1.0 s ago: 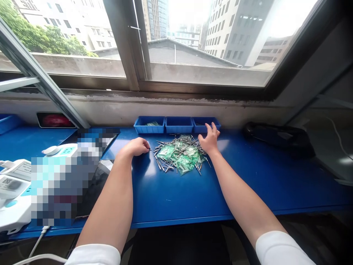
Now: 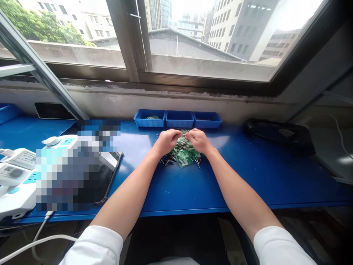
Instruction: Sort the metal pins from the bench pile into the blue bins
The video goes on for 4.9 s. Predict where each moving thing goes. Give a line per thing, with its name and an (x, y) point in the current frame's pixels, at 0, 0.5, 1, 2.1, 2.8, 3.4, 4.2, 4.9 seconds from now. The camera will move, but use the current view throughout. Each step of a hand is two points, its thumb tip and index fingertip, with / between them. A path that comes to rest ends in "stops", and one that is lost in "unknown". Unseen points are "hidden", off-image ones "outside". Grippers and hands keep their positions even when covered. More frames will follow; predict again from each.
metal pin: (183, 133) (182, 131) (206, 115) hidden hidden hidden hidden hidden
metal pin: hidden hidden hidden hidden (182, 133) (182, 134) (205, 115) hidden
left hand: (180, 136)/(183, 135) (180, 134)/(181, 130) (160, 127)/(160, 127) (162, 136)/(162, 139) (180, 133)/(181, 134) (180, 135)/(182, 135) (161, 131)/(163, 133) (163, 134)/(166, 133)
right hand: (185, 135)/(185, 141) (192, 127)/(186, 130) (199, 125)/(204, 117) (194, 132)/(196, 125) (185, 136)/(185, 139) (185, 137)/(183, 136) (198, 129)/(202, 117) (193, 134)/(192, 132)

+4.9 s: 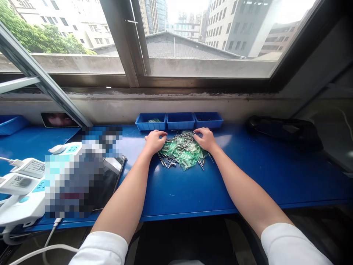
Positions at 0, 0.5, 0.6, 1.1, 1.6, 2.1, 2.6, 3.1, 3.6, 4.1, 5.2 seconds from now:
metal pin: hidden (168, 133) (173, 131) (182, 135) (183, 133) (183, 134) (202, 116) hidden hidden hidden hidden
metal pin: hidden hidden hidden hidden hidden hidden hidden hidden (170, 139) (175, 134) (190, 125)
left hand: (165, 136)/(168, 135) (168, 133)/(169, 136) (168, 131)/(170, 135) (179, 136)/(180, 140) (179, 135)/(180, 137) (179, 134)/(179, 133) (157, 130)/(157, 128) (164, 137)/(163, 136) (168, 139)/(168, 141) (172, 135)/(174, 136) (175, 133)/(173, 126)
right hand: (195, 135)/(193, 133) (195, 134)/(193, 132) (192, 135)/(190, 131) (185, 138)/(184, 136) (185, 135)/(184, 133) (187, 135)/(185, 133) (196, 128)/(200, 118) (194, 129)/(197, 121) (191, 133)/(191, 130) (187, 135)/(185, 130) (192, 130)/(190, 125)

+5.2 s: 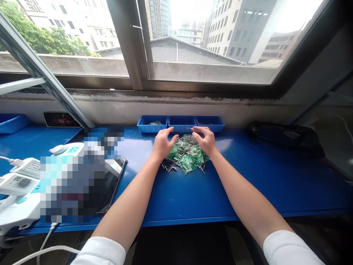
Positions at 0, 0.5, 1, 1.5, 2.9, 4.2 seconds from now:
metal pin: hidden hidden hidden (170, 142) (184, 136) hidden
left hand: (176, 136)/(174, 129) (163, 136)/(164, 135) (169, 141)/(169, 143) (169, 139)/(169, 143) (181, 138)/(181, 134) (167, 142)/(166, 142)
right hand: (193, 134)/(192, 129) (197, 135)/(203, 122) (192, 138)/(195, 126) (192, 137)/(195, 126) (188, 136)/(186, 138) (199, 134)/(197, 128)

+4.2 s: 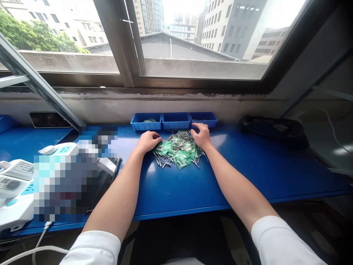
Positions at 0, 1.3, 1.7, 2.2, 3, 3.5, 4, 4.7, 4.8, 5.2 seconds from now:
metal pin: hidden (178, 134) (177, 133) (190, 120) hidden hidden hidden hidden hidden hidden
metal pin: hidden hidden hidden hidden (158, 142) (162, 140) (177, 135) (182, 128) (190, 120) hidden
left hand: (162, 138)/(160, 139) (176, 138)/(177, 136) (174, 135)/(176, 137) (164, 130)/(163, 125) (156, 143)/(155, 143) (160, 140)/(158, 144) (175, 136)/(175, 137) (174, 134)/(173, 129) (170, 133)/(169, 128) (166, 133)/(166, 131)
right hand: (193, 130)/(191, 125) (180, 135)/(179, 140) (180, 132)/(178, 136) (188, 127)/(189, 122) (193, 132)/(193, 124) (190, 134)/(190, 127) (179, 138)/(177, 135) (185, 131)/(185, 127) (190, 128)/(191, 121) (195, 128)/(198, 117)

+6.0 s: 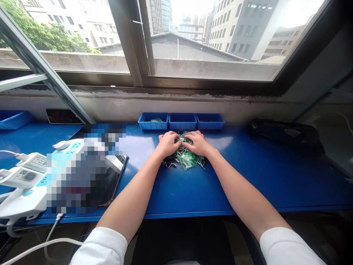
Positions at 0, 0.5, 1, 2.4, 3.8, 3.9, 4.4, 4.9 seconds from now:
small green plastic bag: (181, 139) (185, 137) (184, 131) (155, 120) (155, 120) (155, 120) (155, 120) hidden
small green plastic bag: hidden hidden hidden (190, 148) (185, 139) (186, 137) (185, 135) (159, 117)
left hand: (182, 141)/(181, 139) (181, 137)/(184, 133) (181, 134)/(179, 127) (178, 137)/(177, 133) (187, 141)/(190, 136) (186, 139)/(188, 135) (183, 136)/(181, 132) (159, 122)/(155, 118)
right hand: (183, 144)/(183, 138) (187, 137)/(185, 136) (187, 135)/(186, 129) (185, 153)/(185, 144) (187, 140)/(188, 136) (187, 136)/(188, 134) (183, 138)/(187, 136) (187, 138)/(189, 132)

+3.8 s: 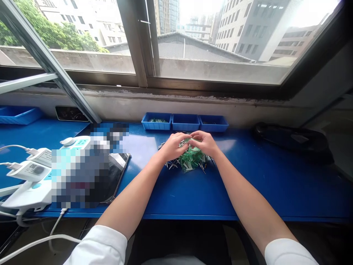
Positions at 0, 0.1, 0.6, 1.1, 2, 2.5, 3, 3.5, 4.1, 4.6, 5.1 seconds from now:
small green plastic bag: (187, 141) (188, 140) (187, 138) (162, 119) (159, 122) (159, 122) (159, 122) (159, 122) (159, 122) hidden hidden
small green plastic bag: hidden hidden hidden (170, 149) (171, 148) (171, 141) (184, 134) (185, 141) (171, 125) (156, 121) (156, 121)
left hand: (189, 144)/(192, 139) (188, 142)/(190, 138) (184, 138)/(183, 134) (161, 124)/(158, 119) (172, 154)/(173, 143) (177, 146)/(173, 142) (187, 140)/(183, 129) (184, 140)/(185, 138) (173, 129)/(171, 129) (158, 124)/(148, 113) (170, 136)/(169, 132)
right hand: (189, 143)/(189, 139) (189, 139)/(190, 136) (185, 140)/(189, 138) (189, 140)/(191, 135) (192, 140)/(192, 139) (189, 143)/(189, 140) (187, 138)/(188, 139) (188, 139)/(187, 138) (188, 139)/(188, 144) stops

